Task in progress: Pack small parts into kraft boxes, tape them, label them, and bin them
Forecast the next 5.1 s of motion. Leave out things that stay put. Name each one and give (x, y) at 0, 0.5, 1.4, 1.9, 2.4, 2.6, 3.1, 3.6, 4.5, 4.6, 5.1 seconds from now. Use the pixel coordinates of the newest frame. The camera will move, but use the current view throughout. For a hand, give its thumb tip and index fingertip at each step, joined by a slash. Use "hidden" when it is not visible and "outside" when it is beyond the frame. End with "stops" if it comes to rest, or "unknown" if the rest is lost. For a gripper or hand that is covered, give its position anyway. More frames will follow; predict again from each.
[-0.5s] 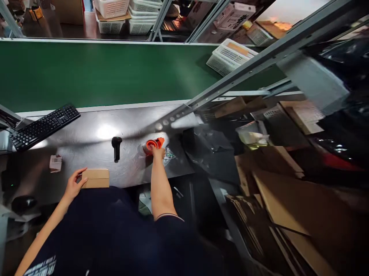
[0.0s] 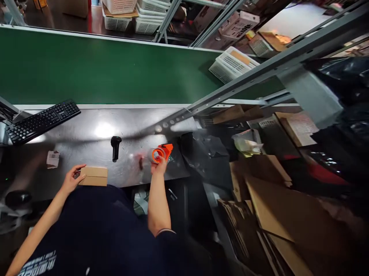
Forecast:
orange tape dispenser: (162, 153) (118, 160) (96, 181) (95, 182) (92, 181) (95, 181) (92, 181) (92, 180) (91, 179) (91, 179) (122, 180)
left hand: (85, 174)/(84, 167) (88, 175)/(85, 164) (92, 173)/(89, 169) (93, 174)/(93, 170) (83, 170)/(82, 174) (80, 169)/(78, 174) (82, 169)/(82, 172) (84, 172)/(84, 176) (90, 184)/(91, 169) (90, 184)/(91, 169) (88, 182)/(88, 170)
right hand: (161, 154)/(160, 151) (131, 155)/(124, 160) (102, 191)/(106, 186) (101, 194)/(104, 188) (99, 186)/(103, 185) (101, 186)/(106, 185) (97, 185)/(103, 184) unknown

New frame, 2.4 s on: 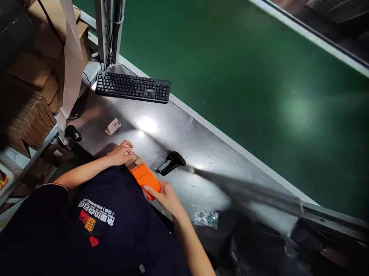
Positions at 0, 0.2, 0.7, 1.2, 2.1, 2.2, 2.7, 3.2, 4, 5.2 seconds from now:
small kraft cardboard box: (133, 163) (133, 163) (132, 162) (132, 162) (132, 164) (132, 164) (142, 172) (139, 168) (160, 180) (133, 159)
orange tape dispenser: (146, 180) (149, 183) (147, 180) (146, 179) (145, 177) (146, 178) (163, 198) (169, 205) (186, 190) (180, 193)
left hand: (133, 155)/(129, 157) (129, 150)/(126, 152) (130, 150)/(128, 152) (128, 153)/(126, 156) (130, 171)/(139, 158) (131, 171)/(139, 158) (130, 168)/(136, 157) (132, 177)/(143, 170) (141, 181)/(156, 177) (118, 145)/(122, 123)

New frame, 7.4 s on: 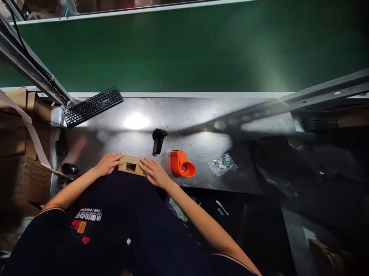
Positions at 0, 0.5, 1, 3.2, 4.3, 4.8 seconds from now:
orange tape dispenser: (182, 165) (182, 165) (180, 164) (135, 180) (156, 192) (160, 190)
left hand: (116, 166)/(124, 163) (124, 160)/(123, 160) (123, 161)/(125, 159) (120, 167)/(126, 164) (131, 184)/(141, 175) (128, 179)/(141, 177)
right hand: (145, 173)/(137, 165) (138, 163)/(137, 163) (169, 166)/(175, 168) (137, 184)/(143, 186) (157, 197)/(158, 199) (154, 190)/(161, 195)

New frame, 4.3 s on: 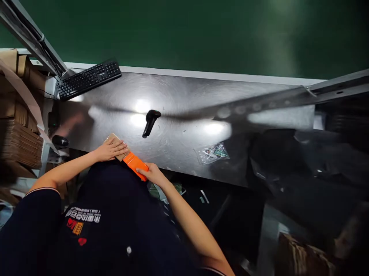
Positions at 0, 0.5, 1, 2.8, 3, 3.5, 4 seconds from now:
small kraft cardboard box: (117, 147) (116, 144) (115, 141) (117, 137) (117, 137) (117, 137) (111, 135)
orange tape dispenser: (135, 165) (141, 165) hidden (137, 151) (136, 148) (137, 147) (130, 144)
left hand: (116, 158)/(127, 151) (115, 153)/(128, 153) (127, 152)/(130, 154) (102, 119)/(100, 123) (107, 125)/(106, 128) (109, 124)/(108, 129) (111, 123)/(112, 130)

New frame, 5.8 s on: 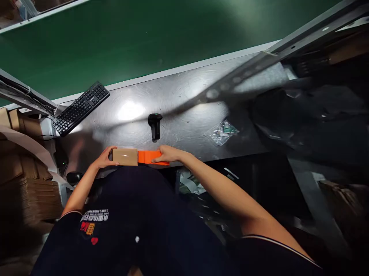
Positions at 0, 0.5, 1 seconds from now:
small kraft cardboard box: (125, 157) (129, 159) (119, 162)
orange tape dispenser: (152, 157) (152, 158) (133, 166)
left hand: (119, 165)/(118, 148) (131, 172)/(133, 150) (127, 172)/(123, 154)
right hand: (153, 164)/(163, 161) (151, 165)/(158, 160) (131, 169)/(142, 166)

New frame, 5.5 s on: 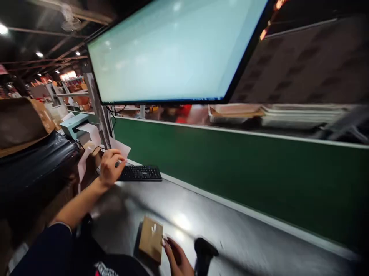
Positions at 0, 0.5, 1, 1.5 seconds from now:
white shipping label: (119, 149) (156, 238) (155, 236) (150, 243)
left hand: (124, 159)/(123, 161) (141, 253)/(142, 250) (145, 232)/(142, 234) (144, 239)/(142, 242)

